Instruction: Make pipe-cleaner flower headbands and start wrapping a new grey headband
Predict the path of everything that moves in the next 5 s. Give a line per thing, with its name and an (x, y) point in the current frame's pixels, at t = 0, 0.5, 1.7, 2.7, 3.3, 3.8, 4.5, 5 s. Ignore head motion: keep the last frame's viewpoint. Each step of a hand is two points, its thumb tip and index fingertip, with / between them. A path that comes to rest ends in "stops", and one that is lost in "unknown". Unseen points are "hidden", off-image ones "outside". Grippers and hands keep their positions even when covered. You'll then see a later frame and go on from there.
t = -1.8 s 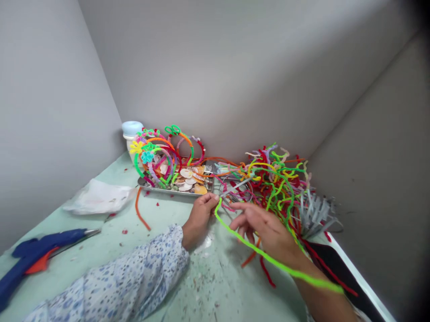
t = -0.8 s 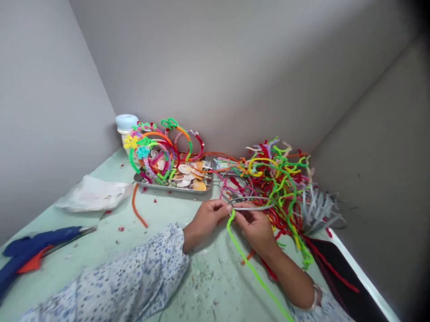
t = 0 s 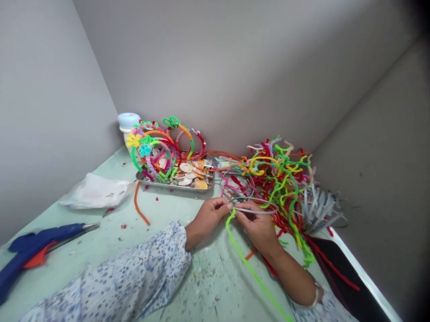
lime green pipe cleaner: (250, 267) (246, 271) (270, 256) (246, 155) (245, 162) (239, 160) (237, 172) (241, 164)

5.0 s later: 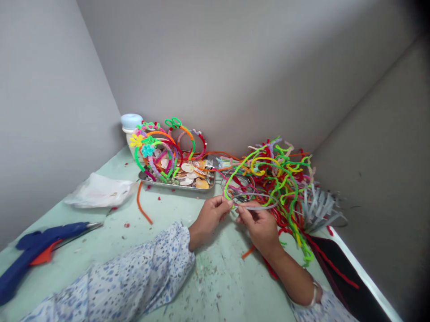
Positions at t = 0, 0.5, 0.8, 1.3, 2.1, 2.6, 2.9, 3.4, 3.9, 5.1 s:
left hand: (233, 202)/(228, 212) (235, 206)/(231, 213) (235, 205)/(232, 209) (234, 206)/(234, 207) stops

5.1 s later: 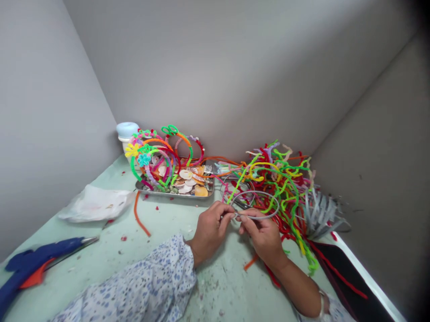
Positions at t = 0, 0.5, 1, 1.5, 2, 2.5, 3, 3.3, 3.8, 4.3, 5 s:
grey headband: (265, 216) (265, 215) (265, 214) (264, 214) (264, 213) (265, 213) (265, 212) (264, 213) (265, 211) (264, 209) (266, 207)
left hand: (232, 214)/(236, 215) (234, 213)/(234, 214) (234, 215)/(236, 217) (233, 217)/(236, 220) (232, 217)/(236, 220) (232, 214)/(235, 217) (233, 216)/(237, 218) (233, 217)/(237, 219) (235, 219)/(238, 224) stops

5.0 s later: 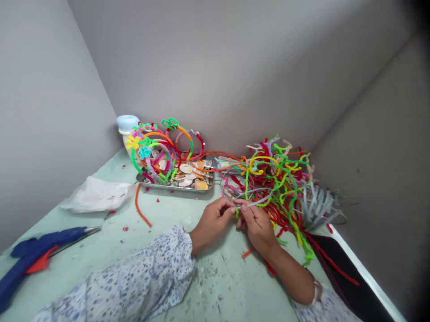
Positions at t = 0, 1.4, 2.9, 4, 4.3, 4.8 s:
grey headband: (265, 199) (264, 198) (241, 180) (259, 200) stops
lime green pipe cleaner: (247, 176) (249, 177) (260, 202) (273, 243) (267, 247) (268, 249)
left hand: (236, 209)/(238, 213) (228, 203)/(231, 205) (225, 194)/(226, 200) (238, 211)/(237, 215) stops
right hand: (243, 206)/(235, 201) (237, 213)/(231, 208) (233, 219)/(227, 213) (242, 210)/(242, 209) stops

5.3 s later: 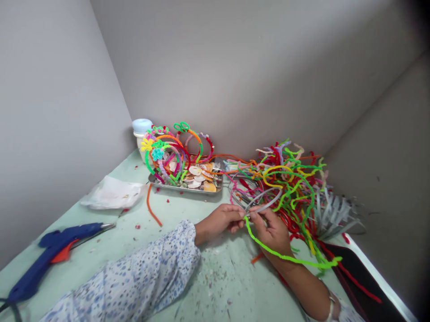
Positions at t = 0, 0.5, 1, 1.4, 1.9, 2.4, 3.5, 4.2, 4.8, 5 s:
grey headband: (270, 203) (270, 206) (270, 206) (271, 206) (273, 203) (274, 204) (275, 211) stops
lime green pipe cleaner: (284, 258) (280, 257) (277, 256) (274, 252) (278, 246) (279, 247) (278, 233) (291, 220) (291, 231) (289, 214)
left hand: (248, 216)/(244, 222) (245, 217)/(242, 220) (242, 219)/(243, 221) (240, 219)/(241, 221) (242, 218)/(246, 216) (246, 216)/(244, 213) (248, 214)/(241, 213) stops

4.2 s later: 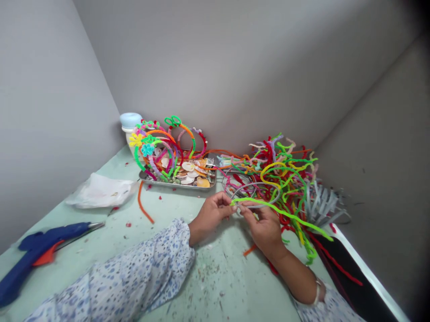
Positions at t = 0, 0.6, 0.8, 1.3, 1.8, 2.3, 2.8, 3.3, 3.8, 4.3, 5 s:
lime green pipe cleaner: (282, 212) (282, 222) (280, 206) (283, 192) (285, 199) (280, 188) (284, 196) (282, 191) stops

